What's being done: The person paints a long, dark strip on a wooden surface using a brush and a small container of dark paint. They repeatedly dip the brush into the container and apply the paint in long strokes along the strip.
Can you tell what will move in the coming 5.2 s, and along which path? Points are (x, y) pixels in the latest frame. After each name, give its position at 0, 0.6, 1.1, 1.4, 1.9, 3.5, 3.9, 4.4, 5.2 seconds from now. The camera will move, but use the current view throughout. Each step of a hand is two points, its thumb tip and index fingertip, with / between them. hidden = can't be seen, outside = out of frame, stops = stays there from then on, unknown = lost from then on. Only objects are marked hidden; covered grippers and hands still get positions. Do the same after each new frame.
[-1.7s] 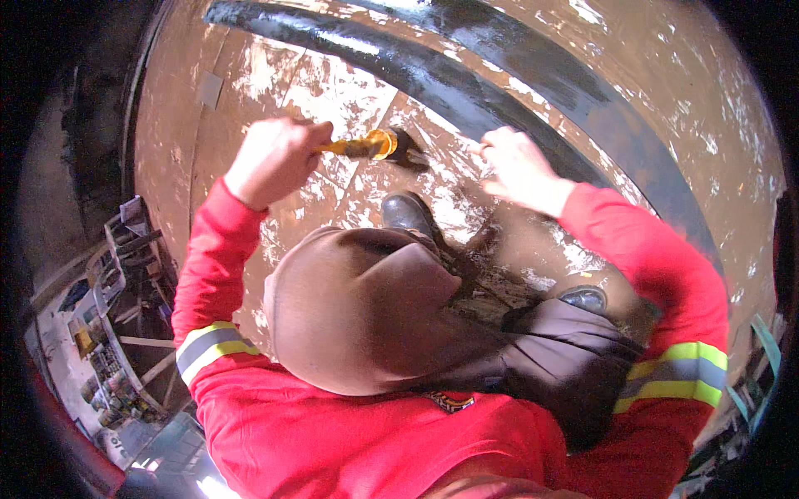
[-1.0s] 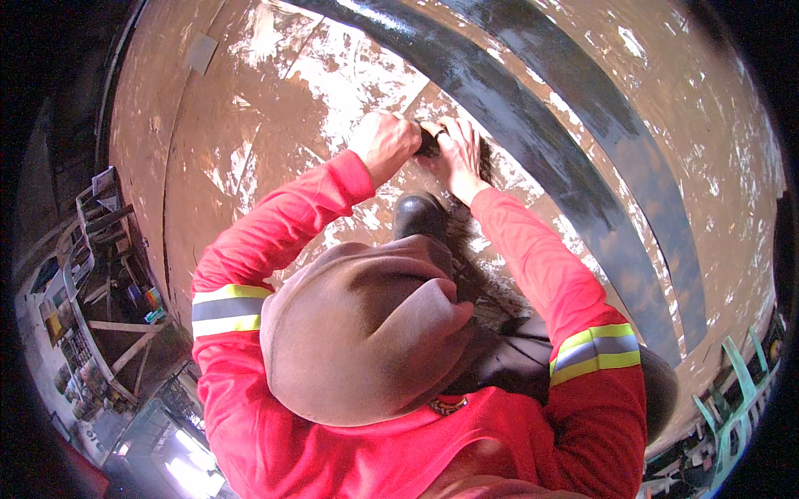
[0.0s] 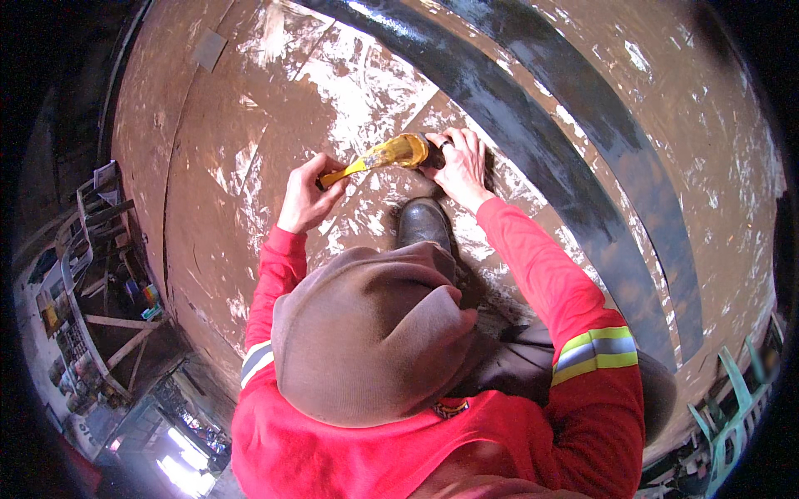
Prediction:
yellow-handled paintbrush: (367, 162) (377, 163) (376, 158) (354, 149) (364, 148) (638, 129) (646, 142) (610, 112) (619, 160)
left hand: (346, 179)/(340, 171) (362, 182)/(363, 173) (364, 181)/(371, 179) (349, 181)/(358, 176) (359, 179)/(370, 176) (641, 121)/(638, 112) (651, 133)/(649, 127) (611, 119)/(608, 99) (619, 157)/(614, 144)
right hand: (429, 168)/(433, 137) (429, 167)/(432, 136) (432, 168)/(432, 134) (435, 169)/(433, 135) (459, 180)/(462, 148) (643, 222)/(641, 199) (644, 227)/(641, 201) (649, 226)/(645, 202) (659, 232)/(654, 209)

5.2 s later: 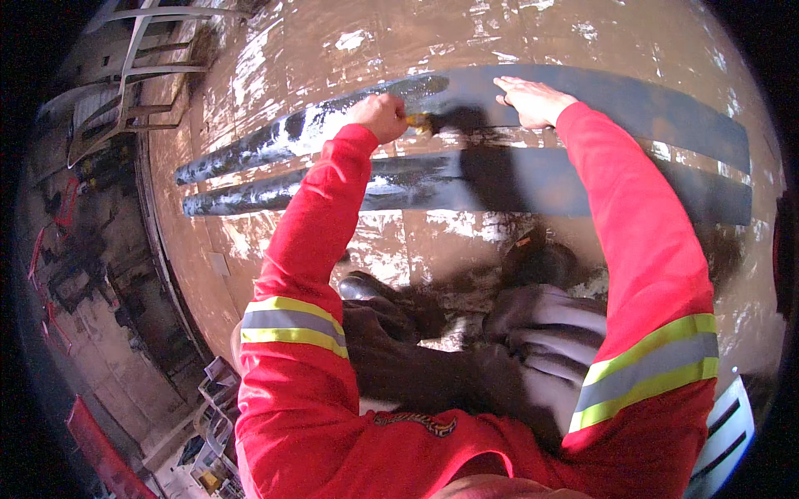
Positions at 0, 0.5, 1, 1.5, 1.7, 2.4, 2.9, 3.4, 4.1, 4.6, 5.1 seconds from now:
yellow-handled paintbrush: (411, 120) (409, 119) (413, 117) (376, 94) (423, 82) (413, 77) (408, 100) (378, 128) (229, 262) (289, 270) (316, 255)
small dark paint can with yellow rim: (317, 253) (317, 253) (317, 253) (317, 253) (317, 253) (317, 253) (317, 253) (317, 253) (317, 253) (317, 254) (334, 251)
left hand: (402, 121)/(395, 117) (398, 120)/(392, 117) (407, 115)/(399, 110) (392, 96)/(365, 86) (412, 82)/(405, 77) (403, 78)/(397, 75) (407, 100)/(390, 92) (367, 135)/(367, 136) (228, 274)/(222, 265) (285, 282)/(287, 275) (315, 269)/(314, 262)
right hand: (526, 105)/(504, 95) (528, 105)/(502, 96) (532, 111)/(504, 101) (531, 113)/(501, 100) (532, 116)/(507, 105) (533, 114)/(508, 103) (525, 113)/(503, 105) (544, 129)/(502, 104) (511, 110)/(488, 105) (338, 256)/(322, 234) (350, 260)/(331, 242)

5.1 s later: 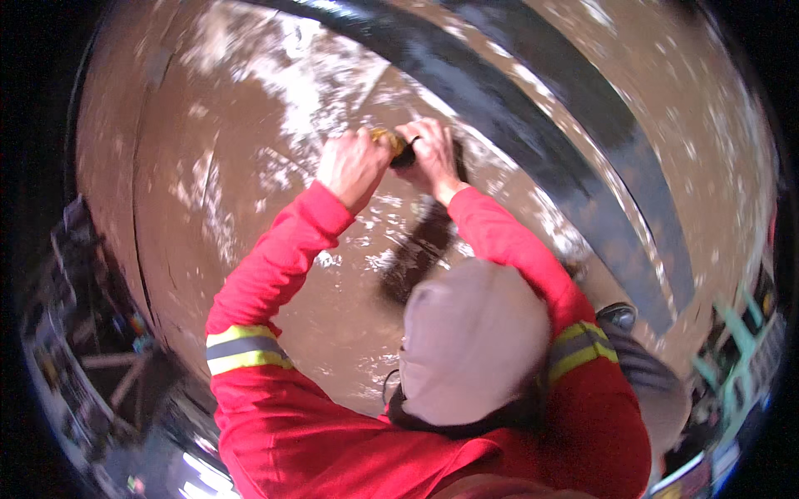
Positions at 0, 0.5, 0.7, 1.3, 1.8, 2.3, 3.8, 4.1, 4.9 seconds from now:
yellow-handled paintbrush: (385, 140) (498, 217) (510, 228) (484, 227) (483, 232) (486, 246) (616, 134) (640, 164) (630, 129)
small dark paint can with yellow rim: (397, 148) (541, 253) (553, 261) (553, 251) (550, 251) (542, 248) (557, 241) stops
left hand: (368, 156)/(370, 146) (492, 225)/(493, 218) (501, 229)/(502, 222) (464, 242)/(461, 234) (465, 253)/(461, 242) (470, 269)/(464, 256) (612, 129)/(614, 121) (639, 161)/(637, 153) (633, 124)/(629, 114)
right hand: (393, 168)/(393, 133) (485, 229)/(506, 200) (499, 237)/(520, 209) (511, 234)/(529, 205) (516, 236)/(533, 207) (513, 232)/(530, 206) (647, 240)/(649, 213) (649, 226)/(645, 208) (647, 226)/(644, 208)

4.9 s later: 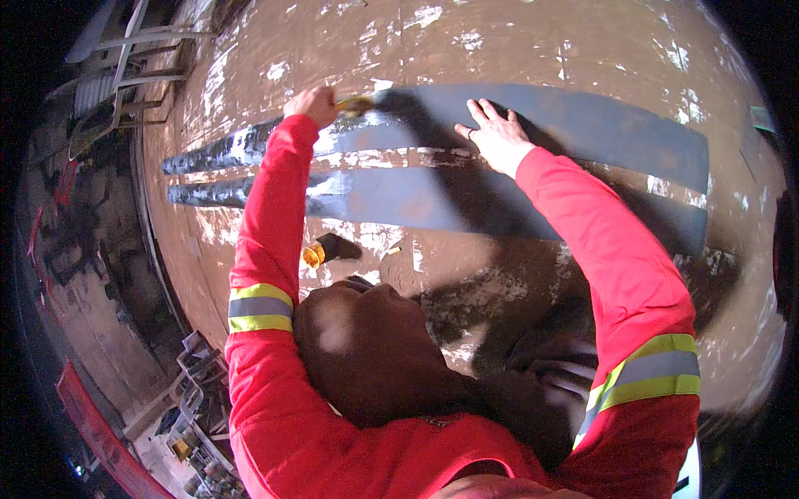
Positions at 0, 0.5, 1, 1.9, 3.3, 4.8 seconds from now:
yellow-handled paintbrush: (346, 105) (385, 98) (366, 132) (360, 141) (331, 119) (392, 133)
left hand: (333, 104)/(328, 102) (364, 109)/(358, 103) (358, 138)/(353, 134) (354, 143)/(345, 140) (328, 121)/(319, 118) (376, 137)/(373, 136)

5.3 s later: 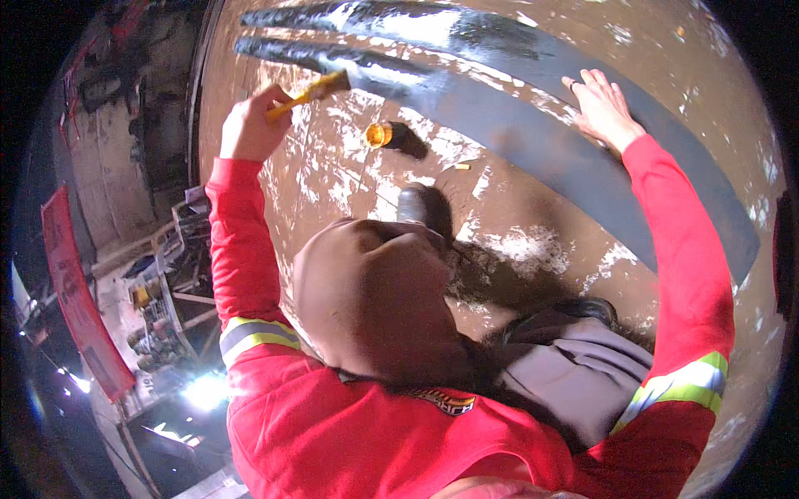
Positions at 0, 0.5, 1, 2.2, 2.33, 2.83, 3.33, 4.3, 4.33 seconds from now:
yellow-handled paintbrush: (307, 96) (356, 138) (358, 142) (363, 164) (361, 163) (350, 159) (345, 153) (560, 79) (564, 82)
left hand: (291, 112)/(286, 104) (345, 146)/(353, 137) (353, 157)/(354, 150) (355, 179)/(352, 175) (354, 180)/(350, 176) (341, 175)/(347, 174) (337, 175)/(342, 171) (545, 106)/(550, 92) (548, 112)/(554, 97)
right hand: (577, 114)/(568, 83) (410, 163)/(407, 129) (396, 155)/(385, 129) (403, 157)/(394, 130) (403, 157)/(396, 130) (400, 157)/(397, 128) (420, 159)/(417, 129) (631, 166)/(615, 126) (631, 166)/(616, 126)

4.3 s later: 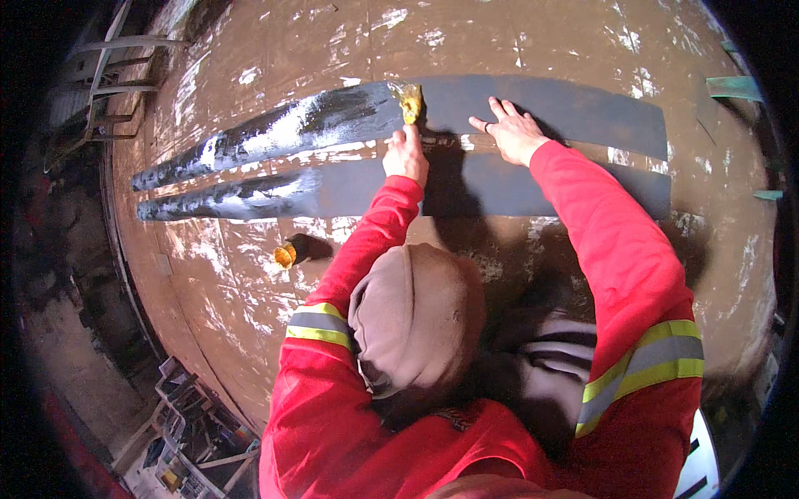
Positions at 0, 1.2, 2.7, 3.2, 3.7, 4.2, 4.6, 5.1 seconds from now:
yellow-handled paintbrush: (411, 112) (330, 95) (414, 101) (407, 90) (428, 105) (350, 128) (409, 113) (374, 84)
left hand: (411, 147)/(409, 131) (334, 92)/(316, 90) (407, 107)/(394, 104) (394, 95)/(388, 92) (414, 99)/(410, 91) (366, 126)/(338, 116) (399, 117)/(384, 112) (370, 90)/(363, 87)

